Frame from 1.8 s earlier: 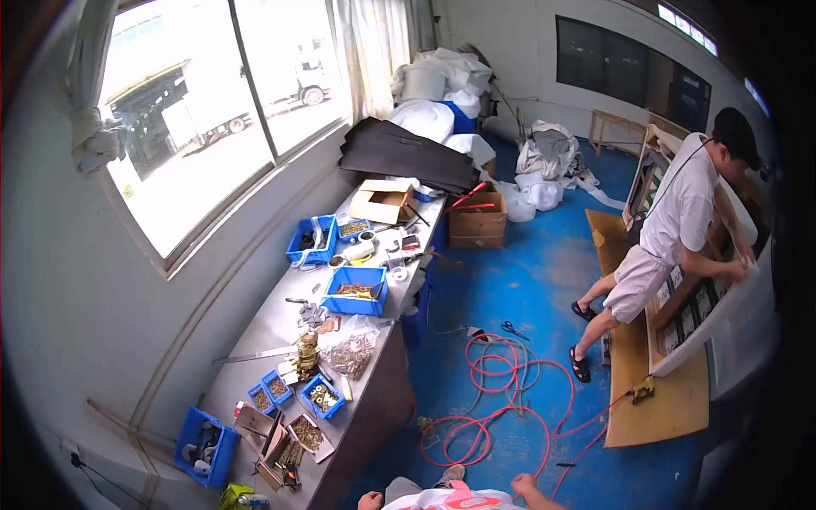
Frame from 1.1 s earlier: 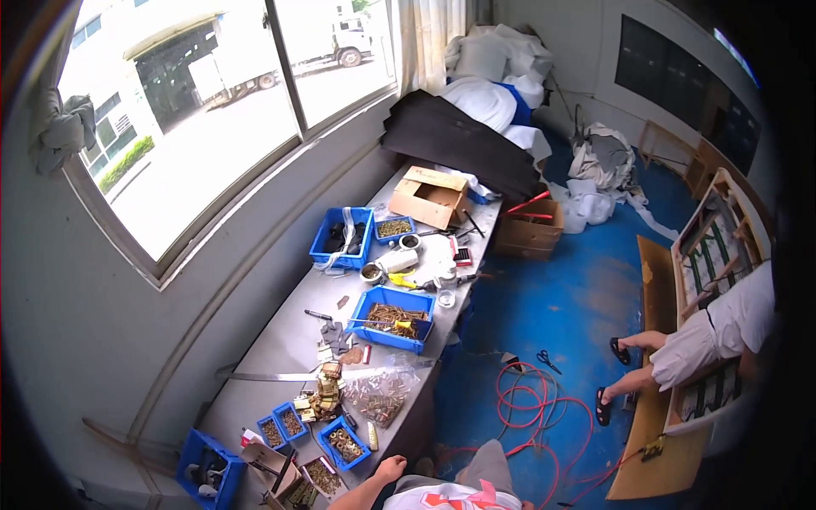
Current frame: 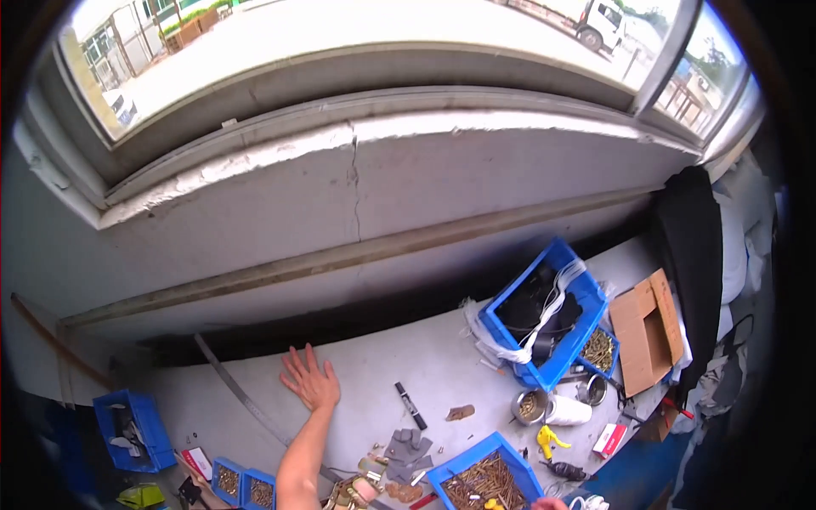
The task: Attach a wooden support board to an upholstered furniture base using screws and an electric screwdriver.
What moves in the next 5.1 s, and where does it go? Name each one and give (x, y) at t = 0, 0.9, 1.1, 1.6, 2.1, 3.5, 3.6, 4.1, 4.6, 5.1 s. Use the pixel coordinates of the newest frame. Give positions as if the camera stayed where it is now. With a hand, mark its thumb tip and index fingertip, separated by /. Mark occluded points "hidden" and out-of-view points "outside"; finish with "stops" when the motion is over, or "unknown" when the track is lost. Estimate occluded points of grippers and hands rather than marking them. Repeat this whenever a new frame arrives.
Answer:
large blue bin of black parts with white straps: (542, 312) (544, 335) (505, 346) (480, 357) stops
left hand: (321, 363)/(298, 346) (321, 377)/(300, 361) (313, 376)/(294, 360) (308, 377)/(290, 363) (296, 357)/(283, 342) (600, 354)/(594, 352) (586, 329)/(579, 325) (548, 277)/(536, 274) (548, 284)/(537, 285) (553, 277)/(543, 277)
right hand: outside/(531, 506) (522, 396)/(531, 394) (470, 426)/(482, 427) (420, 445)/(434, 430) outside (684, 409)/(682, 406) (689, 391)/(686, 389) (640, 266)/(636, 261) (595, 246)/(590, 238) (526, 237)/(517, 230)

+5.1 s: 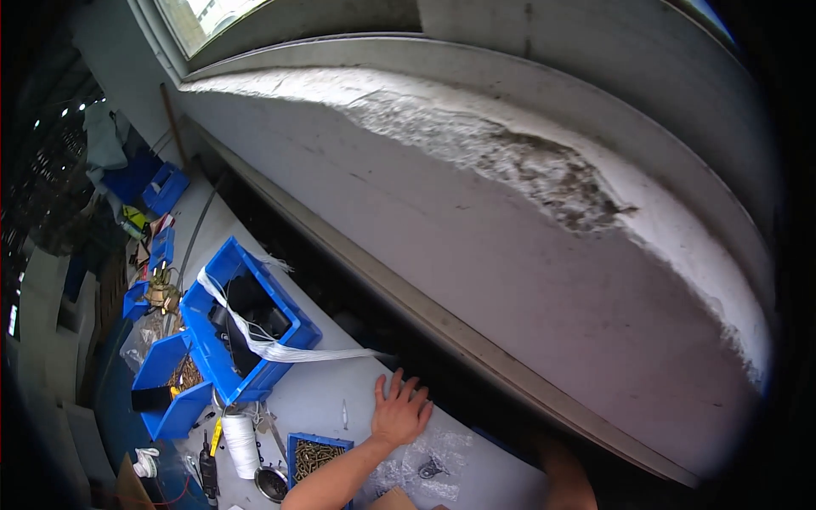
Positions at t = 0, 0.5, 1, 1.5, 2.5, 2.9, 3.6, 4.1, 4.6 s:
left hand: (429, 403)/(423, 390) (429, 407)/(424, 391) (428, 404)/(423, 389) (426, 407)/(421, 393) (420, 410)/(416, 391) (427, 400)/(423, 386) outside/(463, 506) unknown
right hand: (502, 354)/(503, 337) (592, 397)/(595, 381) (606, 407)/(608, 390) (593, 450)/(600, 433) outside unknown

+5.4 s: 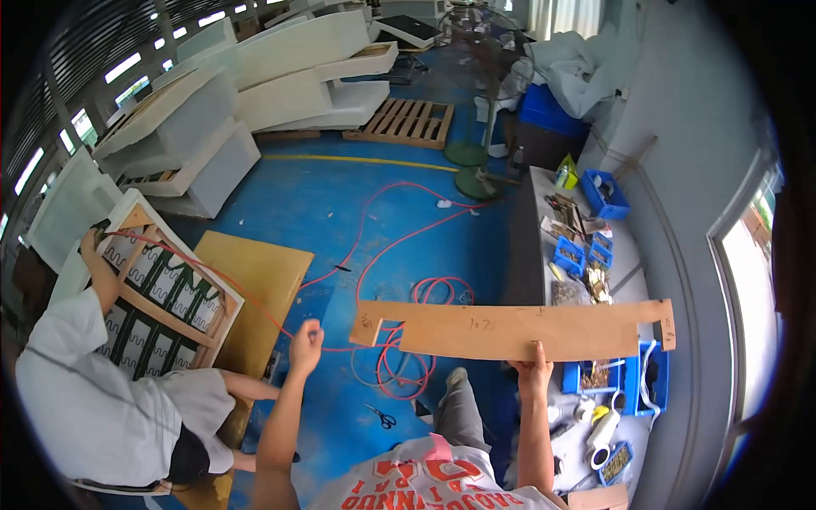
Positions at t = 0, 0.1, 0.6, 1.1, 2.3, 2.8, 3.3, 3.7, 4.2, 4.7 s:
notched wooden board: (513, 331) (502, 307) (474, 221) (423, 170) (401, 84) (429, 64) (405, 47) (388, 51) (361, 57) (357, 59)
left hand: (325, 331)/(321, 324) (330, 348)/(327, 343) (344, 274)/(318, 277) (341, 232)/(339, 247) (351, 108)/(350, 108) (372, 60)/(367, 57) (373, 63)/(368, 63) (375, 68)/(371, 70) (368, 66)/(363, 68) (375, 70)/(375, 74)
right hand: (539, 345)/(533, 338) (533, 317)/(527, 312) (499, 221)/(488, 226) (428, 170)/(427, 173) (409, 85)/(413, 86) (431, 64)/(430, 70) (420, 55)/(420, 58) unknown

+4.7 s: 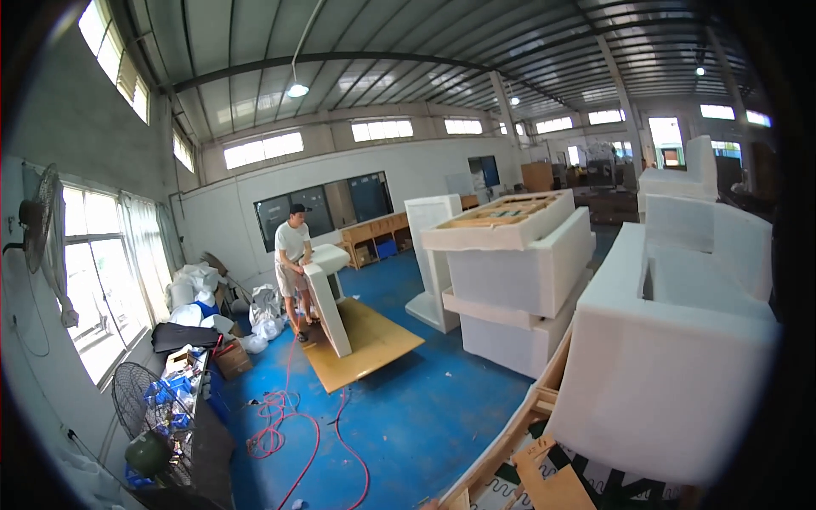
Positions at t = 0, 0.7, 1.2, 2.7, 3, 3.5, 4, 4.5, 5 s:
notched wooden board: (551, 482) (465, 450) (511, 481) outside outside outside outside outside hidden
left hand: (447, 508)/(446, 508) (465, 502)/(457, 484) outside outside outside outside outside outside unknown
right hand: outside (536, 501)/(555, 494) outside unknown

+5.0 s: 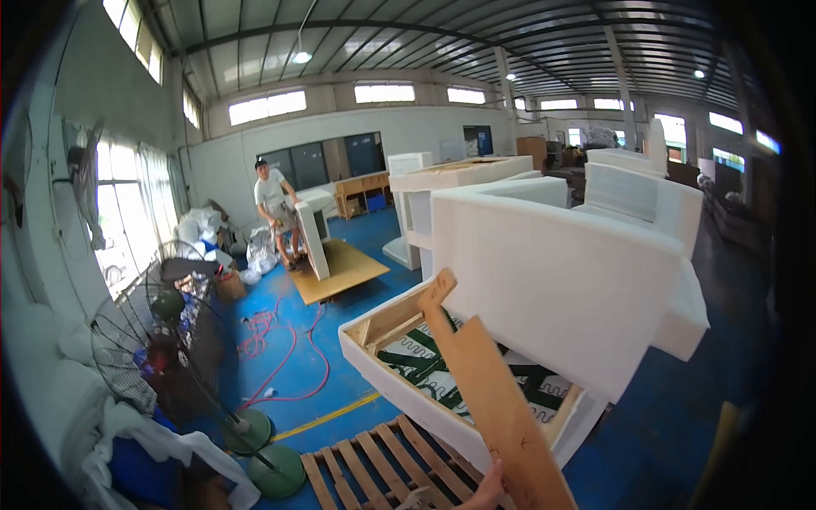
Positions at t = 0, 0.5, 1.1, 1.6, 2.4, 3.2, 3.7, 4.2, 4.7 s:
notched wooden board: (497, 402) (530, 440) (675, 459) (681, 498) hidden hidden hidden hidden hidden
left hand: (497, 459)/(505, 454) outside outside outside outside unknown

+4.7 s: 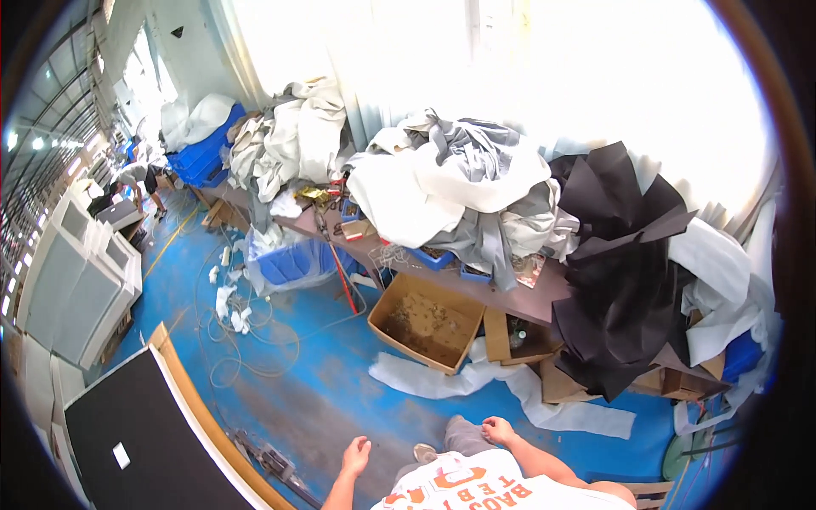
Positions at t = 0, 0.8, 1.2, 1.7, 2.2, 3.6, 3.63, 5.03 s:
small blue tray of screws: (349, 208) (349, 208) (355, 213) (332, 216) (318, 240) (339, 205) stops
corded electric screwdriver: (321, 223) (321, 223) (321, 223) (321, 223) (321, 223) (325, 229) (324, 229) (279, 260)
left hand: (369, 443)/(364, 438) (331, 305)/(331, 307) (356, 220)/(351, 223) (330, 223)/(325, 228) (298, 223)/(300, 218) (295, 196)/(302, 186) (294, 196)/(302, 186) (299, 201)/(302, 192)
right hand: (482, 427)/(483, 425) (389, 256)/(388, 261) (356, 267)/(358, 270) (341, 235)/(350, 236) (328, 249)/(336, 251) (322, 238)/(333, 231) (322, 238)/(333, 231) (267, 260)/(277, 267)

